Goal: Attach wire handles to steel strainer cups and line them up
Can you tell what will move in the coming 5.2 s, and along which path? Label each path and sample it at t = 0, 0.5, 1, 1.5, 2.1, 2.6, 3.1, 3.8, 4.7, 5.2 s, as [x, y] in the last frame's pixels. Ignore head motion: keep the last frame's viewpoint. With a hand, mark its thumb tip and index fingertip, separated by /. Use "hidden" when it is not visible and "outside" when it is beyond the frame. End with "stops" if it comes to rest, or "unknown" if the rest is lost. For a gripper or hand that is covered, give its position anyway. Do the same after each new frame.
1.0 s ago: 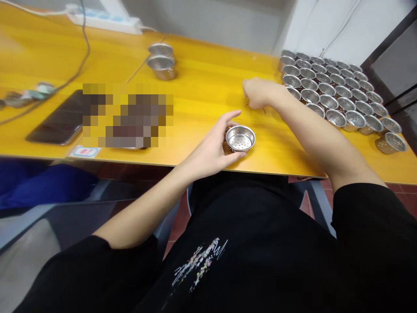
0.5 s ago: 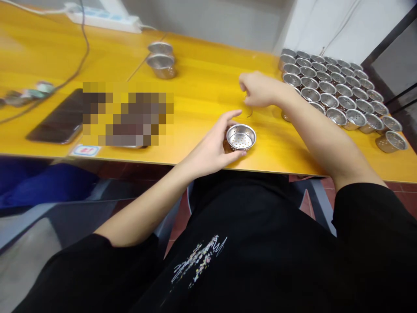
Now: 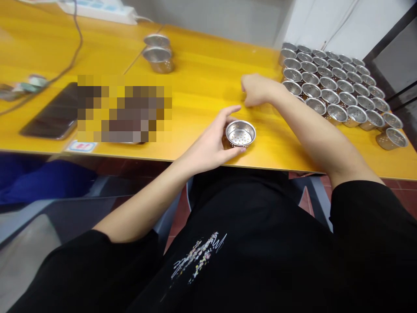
perforated steel strainer cup: [240, 134] [240, 136] [240, 136] [240, 136] [231, 129] [230, 129] [232, 132] stops
thin curved wire handle: [245, 102] [236, 93] [225, 122] [244, 120] [252, 129] [248, 132] stops
left hand: [247, 154]/[241, 110] [248, 152]/[232, 106] [228, 114]/[220, 129] [235, 128]/[226, 110] [242, 146]/[235, 113] [237, 146]/[237, 114] [237, 150]/[243, 115] [237, 149]/[242, 114] [238, 150]/[243, 114] [240, 149]/[243, 113]
right hand: [250, 108]/[245, 97] [249, 102]/[242, 83] [221, 110]/[219, 113] [228, 116]/[236, 118] [265, 109]/[262, 122] [251, 116]/[253, 125] [244, 124]/[253, 138] [242, 128]/[250, 139] [235, 125]/[254, 140] [233, 121]/[255, 136]

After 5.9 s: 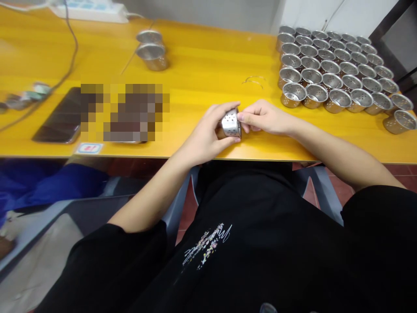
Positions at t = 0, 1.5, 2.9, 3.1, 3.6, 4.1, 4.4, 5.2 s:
left hand: [242, 142]/[239, 105] [235, 141]/[240, 106] [238, 146]/[243, 111] [239, 142]/[239, 106] [241, 147]/[246, 113] [239, 145]/[240, 108] stops
right hand: [233, 115]/[248, 131] [239, 121]/[244, 126] [239, 118]/[242, 119] [240, 128]/[243, 128] [240, 121]/[244, 119] [238, 127]/[243, 124] [238, 128]/[246, 125] [239, 125]/[244, 122]

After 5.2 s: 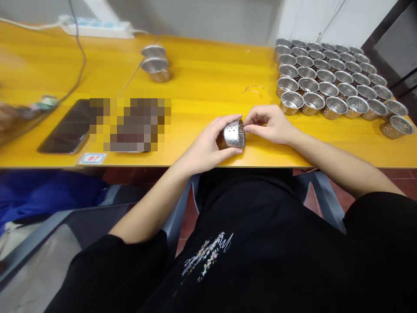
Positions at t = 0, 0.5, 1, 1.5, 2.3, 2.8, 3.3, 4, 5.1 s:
left hand: [240, 152]/[241, 117] [242, 153]/[239, 114] [244, 159]/[245, 116] [245, 159]/[244, 114] [245, 157]/[245, 120] [245, 157]/[247, 120] [244, 157]/[246, 120] [244, 157]/[245, 119] [243, 148]/[236, 114]

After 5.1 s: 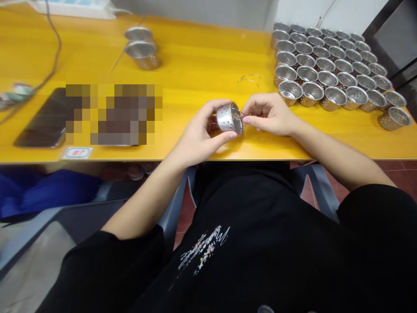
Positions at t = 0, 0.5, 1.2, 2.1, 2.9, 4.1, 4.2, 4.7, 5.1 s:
perforated steel strainer cup: [230, 119] [232, 120] [233, 119] [358, 114] [372, 119] [373, 117] [373, 116] [374, 117] [376, 119]
left hand: [239, 140]/[231, 105] [241, 143]/[234, 107] [242, 141]/[232, 108] [237, 138]/[230, 109] [235, 136]/[231, 114] [238, 136]/[234, 122] [239, 136]/[234, 122] [238, 137]/[235, 124] [240, 137]/[238, 127]
right hand: [239, 126]/[244, 119] [243, 122]/[249, 121] [240, 116]/[244, 113] [371, 105]/[369, 107] [382, 128]/[379, 126] [376, 127]/[375, 124] [376, 128]/[375, 122] [321, 66]/[309, 67] [253, 121]/[250, 129]

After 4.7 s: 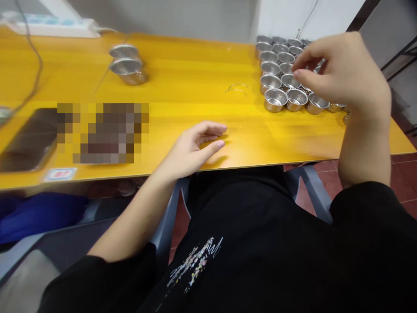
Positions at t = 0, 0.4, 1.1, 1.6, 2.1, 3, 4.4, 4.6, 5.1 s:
perforated steel strainer cup: [128, 71] [128, 71] [128, 71] [138, 73] [144, 75] [204, 102] [210, 96] stops
thin curved wire handle: [237, 89] [237, 89] [237, 89] [237, 89] [237, 89] [237, 89] [227, 91] [227, 83] [230, 83]
left hand: [228, 146]/[225, 133] [230, 146]/[228, 136] [212, 122]/[209, 99] unknown
right hand: [301, 75]/[290, 77] [242, 129]/[240, 136] [231, 132]/[228, 134] [230, 132]/[228, 134] [230, 132]/[227, 135] [237, 134]/[235, 135] [237, 97]/[229, 89] [235, 90]/[226, 81] [224, 88]/[224, 76]

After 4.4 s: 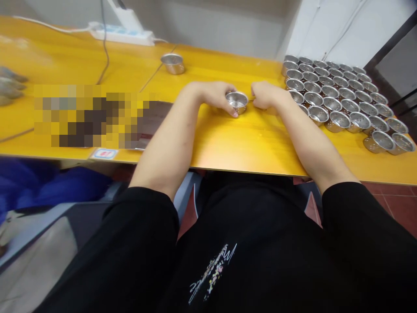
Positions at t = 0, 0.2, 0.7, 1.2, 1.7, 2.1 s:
perforated steel strainer cup: [236, 103] [236, 101] [235, 103] [251, 83] [258, 112] [256, 116]
thin curved wire handle: [251, 100] [252, 93] [256, 93] [273, 81] [278, 103] [271, 112]
left hand: [245, 121]/[237, 101] [245, 119]/[238, 102] [238, 118]/[239, 102] [253, 106]/[261, 72] [258, 131]/[269, 115] [254, 135]/[261, 125]
right hand: [259, 106]/[253, 98] [258, 100]/[252, 92] [249, 98]/[251, 87] [266, 81]/[270, 68] [272, 88]/[281, 89] [263, 103]/[270, 100]

